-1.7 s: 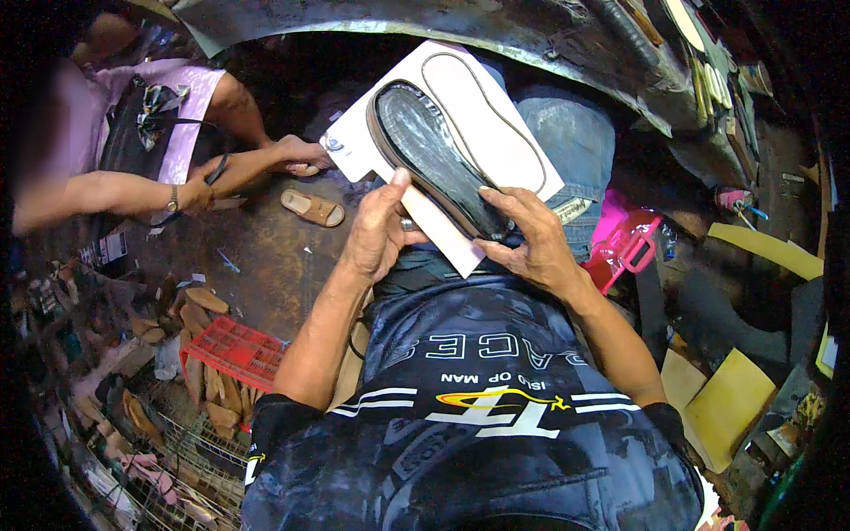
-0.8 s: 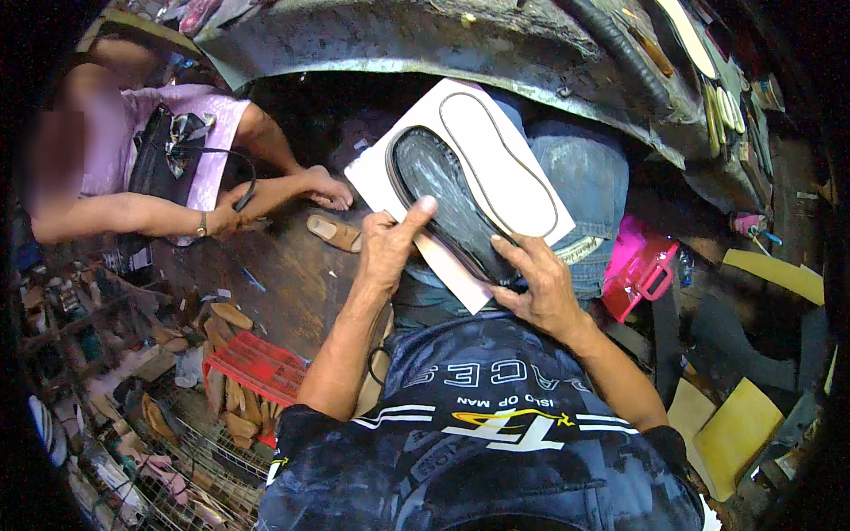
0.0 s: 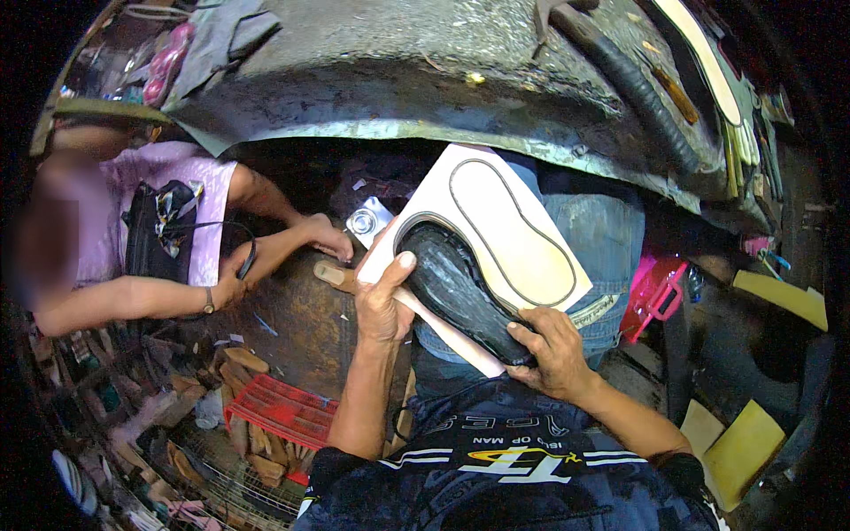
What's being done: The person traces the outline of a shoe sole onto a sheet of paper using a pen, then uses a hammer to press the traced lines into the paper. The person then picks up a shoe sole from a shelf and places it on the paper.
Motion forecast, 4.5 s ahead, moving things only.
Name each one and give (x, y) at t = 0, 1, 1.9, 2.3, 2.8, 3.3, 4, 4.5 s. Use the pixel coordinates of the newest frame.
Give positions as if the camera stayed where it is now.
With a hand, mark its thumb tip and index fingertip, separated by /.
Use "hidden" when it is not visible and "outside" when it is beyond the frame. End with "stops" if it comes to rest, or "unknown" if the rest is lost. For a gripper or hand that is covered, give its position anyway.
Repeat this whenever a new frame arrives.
black shoe sole: (461, 292) (466, 299) (453, 298) (449, 295) (444, 289) (463, 280) stops
left hand: (408, 260)/(407, 220) (438, 260)/(395, 192) (436, 258)/(398, 196) (435, 257)/(395, 196) (432, 249)/(390, 194) (428, 238)/(354, 182) (470, 333)/(456, 297) (468, 327)/(450, 289)
right hand: (508, 370)/(509, 328) (529, 340)/(536, 305) (502, 284)/(499, 276) (502, 307)/(503, 297) (499, 303)/(492, 288) (506, 338)/(506, 291) (511, 340)/(503, 288) (505, 339)/(492, 280)

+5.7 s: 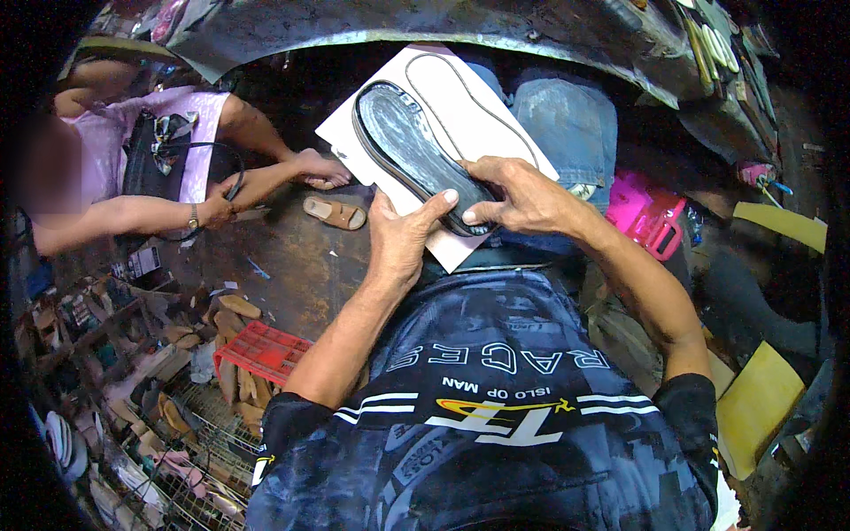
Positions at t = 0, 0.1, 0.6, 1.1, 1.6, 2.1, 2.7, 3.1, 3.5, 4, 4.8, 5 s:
black shoe sole: (420, 159) (417, 159) (408, 167) (397, 177) (398, 178) (401, 179) (402, 176) (406, 170) (407, 163) stops
left hand: (451, 193)/(424, 171) (450, 194)/(422, 171) (433, 201)/(410, 178) (410, 207)/(395, 184) (411, 207)/(397, 185) (416, 209)/(400, 184) (422, 214)/(405, 183) (423, 210)/(407, 179) (423, 199)/(403, 166) (426, 196)/(414, 171) (419, 199)/(404, 164) (417, 194)/(404, 166)
right hand: (471, 220)/(460, 167) (470, 221)/(458, 167) (456, 231)/(447, 181) (457, 185)/(449, 178) (451, 191)/(447, 181) (454, 191)/(437, 177) (448, 186)/(442, 176) (449, 187)/(445, 171) (447, 174)/(448, 163) (450, 169)/(455, 164) (449, 170)/(444, 159) (445, 173)/(443, 158)

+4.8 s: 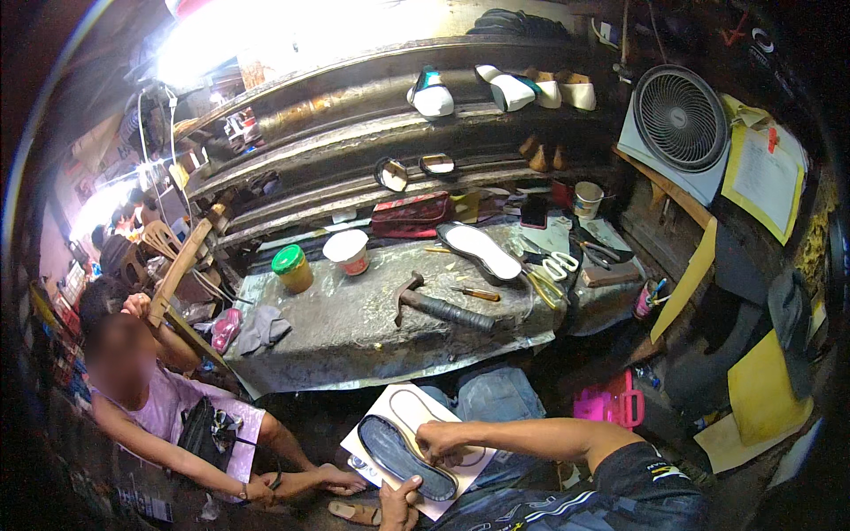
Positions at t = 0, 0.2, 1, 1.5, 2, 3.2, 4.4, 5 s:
right hand: (433, 458)/(428, 453) (431, 461)/(428, 453) (451, 456)/(453, 448) (469, 475)/(465, 471) (469, 478)/(467, 474) (468, 482)/(468, 476) (453, 472)/(448, 465) (454, 477)/(449, 470)

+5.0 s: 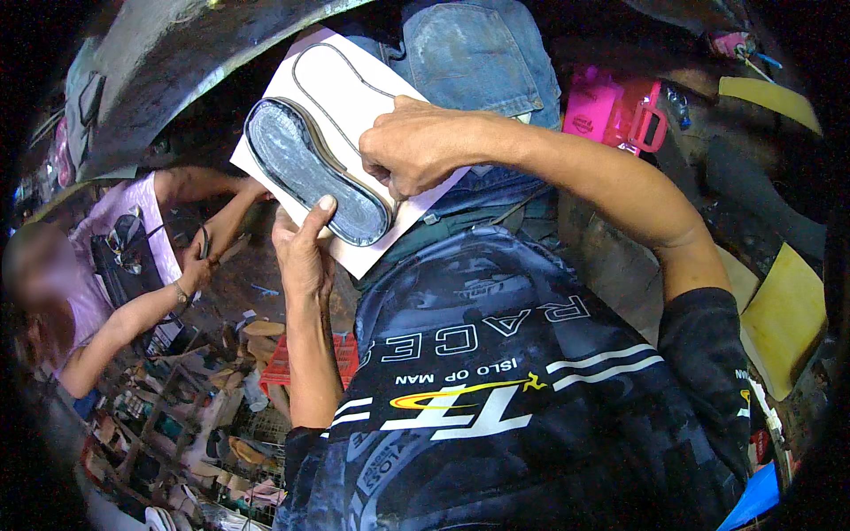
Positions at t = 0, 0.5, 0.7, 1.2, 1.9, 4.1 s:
white paper sheet with sole outline: (345, 146) (341, 134) (341, 132) (340, 114) hidden (330, 123)
left hand: (325, 199)/(311, 181) (345, 215)/(327, 174) (362, 222)/(322, 174) (368, 224)/(323, 174) unknown
right hand: (401, 192)/(393, 177) (393, 188)/(377, 172) (388, 184)/(379, 169) (376, 179)/(359, 168) (369, 171)/(357, 163) (362, 169)/(349, 157)

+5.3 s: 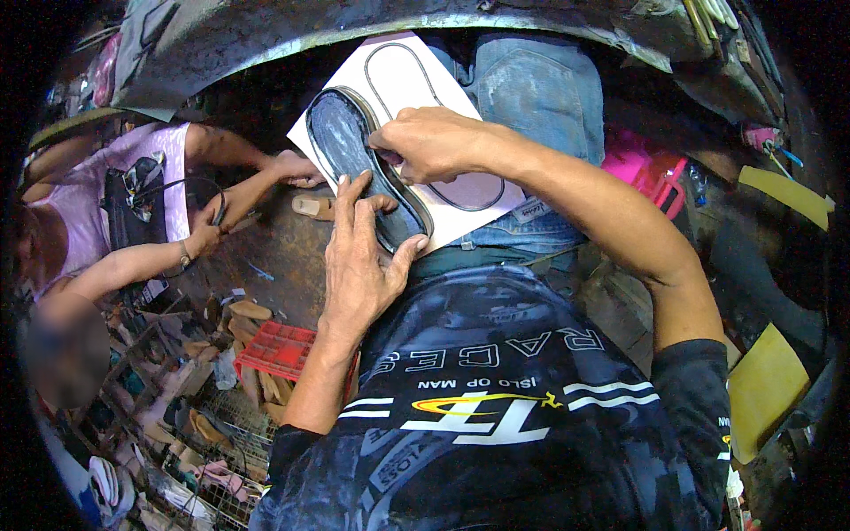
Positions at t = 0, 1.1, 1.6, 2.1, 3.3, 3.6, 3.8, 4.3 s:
black shoe sole: (364, 170) (376, 169) (387, 167) (389, 166) (371, 173) (374, 182) stops
white paper sheet with sole outline: (398, 133) (395, 158) (418, 143) (414, 147) (404, 138) (411, 145) stops
left hand: (418, 241)/(388, 205) (370, 232)/(320, 197) (400, 219)/(382, 194) (363, 142)/(366, 129) (354, 159)/(353, 129) (348, 159)/(349, 129) (347, 154)/(350, 127) (350, 151)/(354, 121)
right hand: (409, 174)/(393, 157) (416, 212)/(400, 189) (429, 209)/(416, 184) (431, 215)/(418, 189) (419, 246)/(402, 216) (432, 201)/(425, 177) (423, 177)/(427, 169) (406, 167)/(424, 145)

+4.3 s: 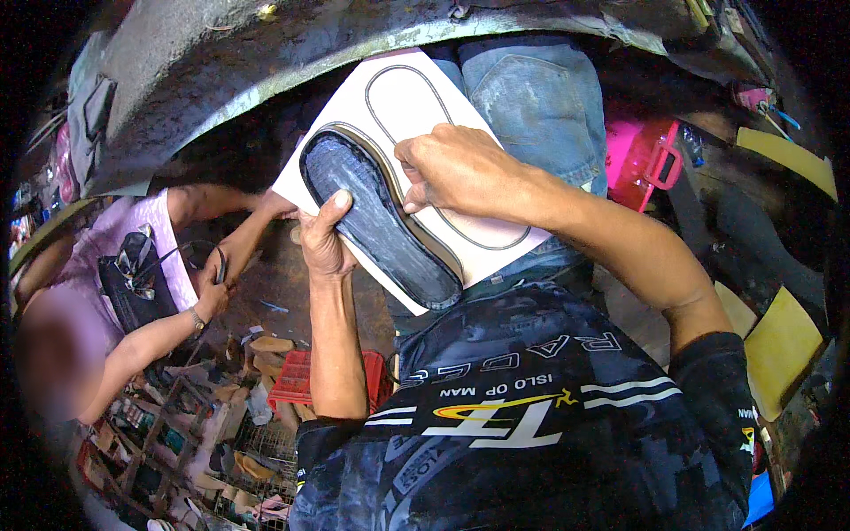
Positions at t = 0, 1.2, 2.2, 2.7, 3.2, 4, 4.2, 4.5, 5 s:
right hand: (408, 202)/(422, 174) (412, 202)/(429, 188) (411, 201)/(429, 189) (413, 187)/(412, 163) (413, 197)/(395, 174) (427, 201)/(419, 202) (427, 203)/(417, 202) (420, 201)/(410, 188) (441, 143)/(441, 133)

